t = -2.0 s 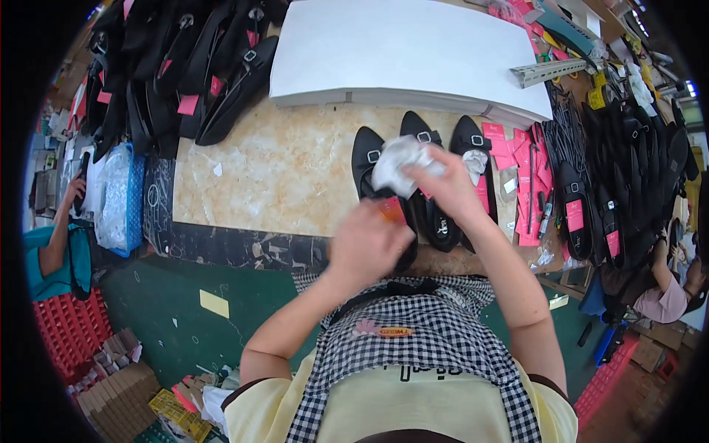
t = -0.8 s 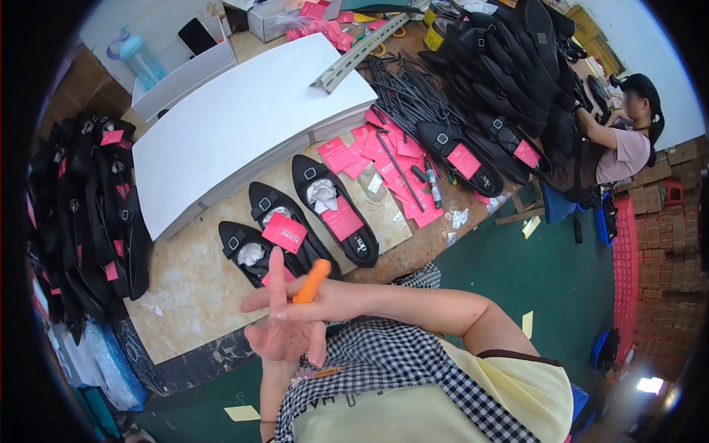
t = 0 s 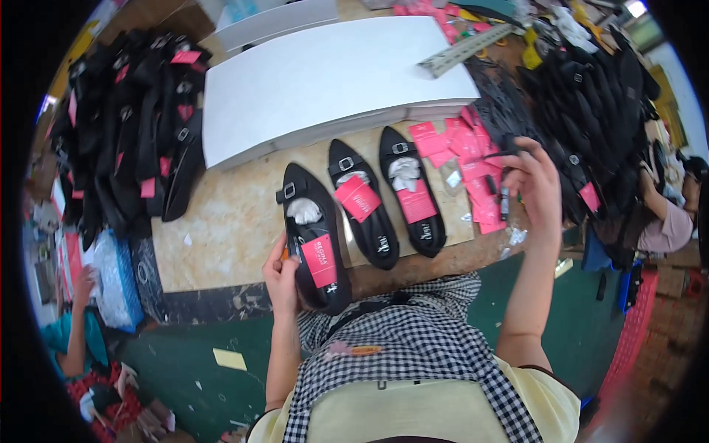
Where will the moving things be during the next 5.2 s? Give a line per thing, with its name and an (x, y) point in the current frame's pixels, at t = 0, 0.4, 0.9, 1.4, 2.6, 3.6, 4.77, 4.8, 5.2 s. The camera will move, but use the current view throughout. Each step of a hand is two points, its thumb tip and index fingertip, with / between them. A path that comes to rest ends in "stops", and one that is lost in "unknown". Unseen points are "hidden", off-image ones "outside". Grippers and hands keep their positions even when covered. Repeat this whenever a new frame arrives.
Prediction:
black buckled flat shoe: (314, 238) (304, 194) (307, 190) (317, 201) (265, 230) stops
black buckled flat shoe: (362, 205) (362, 205) (362, 205) (362, 205) (356, 208) (321, 196) (303, 207) (296, 235) (296, 235)
black buckled flat shoe: (411, 192) (411, 192) (411, 192) (411, 192) (411, 192) (411, 192) (411, 192) (411, 192) (388, 197)
crumpled white paper: (304, 210) (302, 163) (303, 165) (299, 176) hidden hidden hidden hidden hidden
black plastic shoe stick: (498, 156) (424, 172) (332, 196) (317, 198) (263, 242) stops
black plastic shoe stick: hidden hidden hidden hidden (514, 106) (374, 196) (293, 216) (293, 217) (297, 231)
black plastic shoe stick: hidden hidden hidden hidden hidden hidden (461, 168) (461, 168) (486, 159)
left hand: (297, 248)/(288, 225) (286, 215)/(321, 201) (278, 218)/(317, 201) (288, 230)/(322, 207) (335, 235)/(313, 212) (286, 218)/(343, 206) (313, 226)/(305, 208) (338, 223)/(324, 200) (365, 206)/(385, 195)
right hand: (520, 152)/(509, 143) (391, 231)/(382, 200) (361, 236)/(353, 212) (345, 230)/(342, 209) (507, 145)/(499, 135) (420, 235)/(414, 210) (447, 173)/(449, 177) (454, 168)/(462, 178) (489, 183)/(484, 165)

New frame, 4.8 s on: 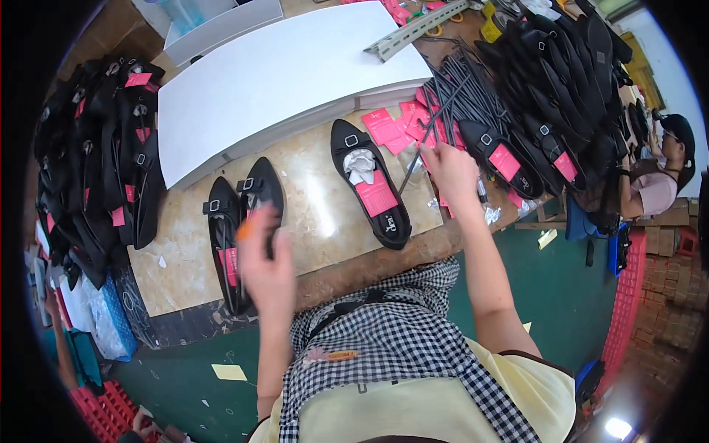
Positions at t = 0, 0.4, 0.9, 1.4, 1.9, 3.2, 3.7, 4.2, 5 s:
black buckled flat shoe: (263, 199) (263, 199) (263, 199) (263, 199) (263, 199) (267, 228) hidden hidden hidden
black buckled flat shoe: (370, 184) (339, 195) (277, 206) (256, 203) (276, 204) (283, 266) hidden hidden hidden
black plastic shoe stick: (248, 231) (254, 244) (254, 244) (254, 244) (254, 244) hidden hidden hidden hidden
black plastic shoe stick: (419, 153) (442, 139) (386, 167) (274, 221) (277, 200) hidden hidden hidden hidden
left hand: (294, 229)/(278, 207) (319, 208)/(340, 193) (253, 227)/(300, 207) (247, 228)/(268, 201) (264, 233)/(288, 208) (272, 278)/(255, 263) unknown
right hand: (410, 153)/(421, 163) (449, 164)/(442, 146) (386, 187)/(384, 177) (320, 250)/(307, 226) (308, 230)/(295, 205) (342, 210)/(332, 197) (396, 210)/(388, 199) (585, 101)/(601, 96) (506, 88)/(511, 66)

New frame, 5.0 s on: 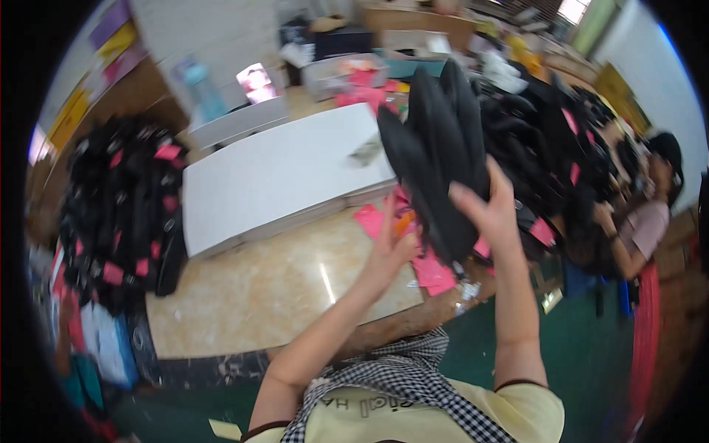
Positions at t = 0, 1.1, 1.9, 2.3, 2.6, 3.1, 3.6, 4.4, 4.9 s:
black buckled flat shoe: (408, 166) (279, 307) (270, 306) stops
black buckled flat shoe: (436, 150) (307, 291) stops
black buckled flat shoe: (465, 133) (341, 279) stops
marker pen: hidden hidden (430, 238) (374, 258) (364, 268) (360, 262) (359, 263) (278, 294) (278, 294)
left hand: (409, 237)/(390, 205) (273, 324)/(254, 303) (358, 337)/(355, 315) (368, 339)/(365, 320) (365, 340)/(362, 322) unknown
right hand: (455, 184)/(462, 162) (420, 269)/(417, 260) (443, 257)/(445, 246) (376, 266)/(374, 252) (361, 260)/(362, 261) (355, 258)/(357, 256) (356, 258)/(358, 254) (275, 296)/(272, 285) (276, 297)/(272, 286)

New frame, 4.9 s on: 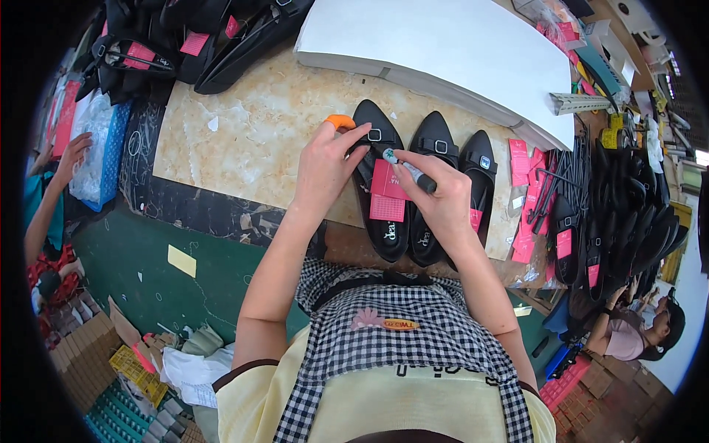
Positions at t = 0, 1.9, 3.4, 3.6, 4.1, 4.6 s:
marker pen: (409, 171) hidden hidden hidden (536, 249) (539, 253)
white stuffing paper: hidden hidden hidden hidden (470, 55) (492, 66)
left hand: (364, 150)/(368, 128) (365, 149)/(375, 117) (365, 150)/(356, 103) (366, 148)/(356, 102) (383, 148)/(371, 123) (494, 113)/(492, 100)
right hand: (398, 170)/(401, 154) (409, 173)/(395, 150) (414, 171)/(391, 147) (416, 171)/(395, 148) (530, 259)/(545, 243) (529, 261)/(551, 241)

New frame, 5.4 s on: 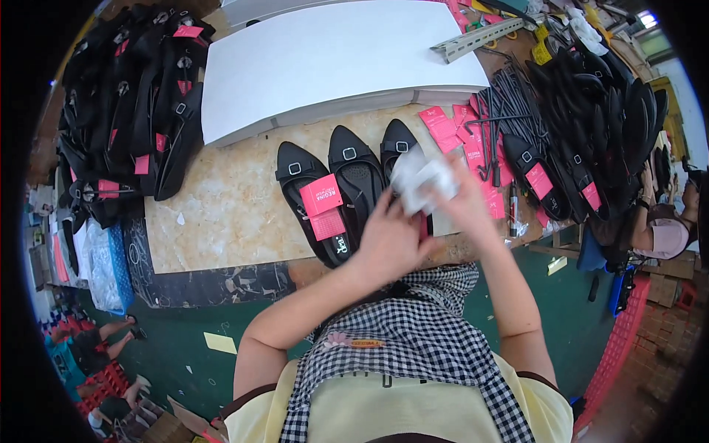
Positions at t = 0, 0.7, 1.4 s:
white stuffing paper: (422, 181) (435, 162) (396, 159)
white stuffing paper: (338, 61) (338, 61) (418, 256)
left hand: (434, 235)/(415, 208) (417, 160)/(391, 142) (397, 215)/(392, 204)
right hand: (431, 186)/(428, 158) (415, 170)/(425, 138) (407, 209)/(394, 183)

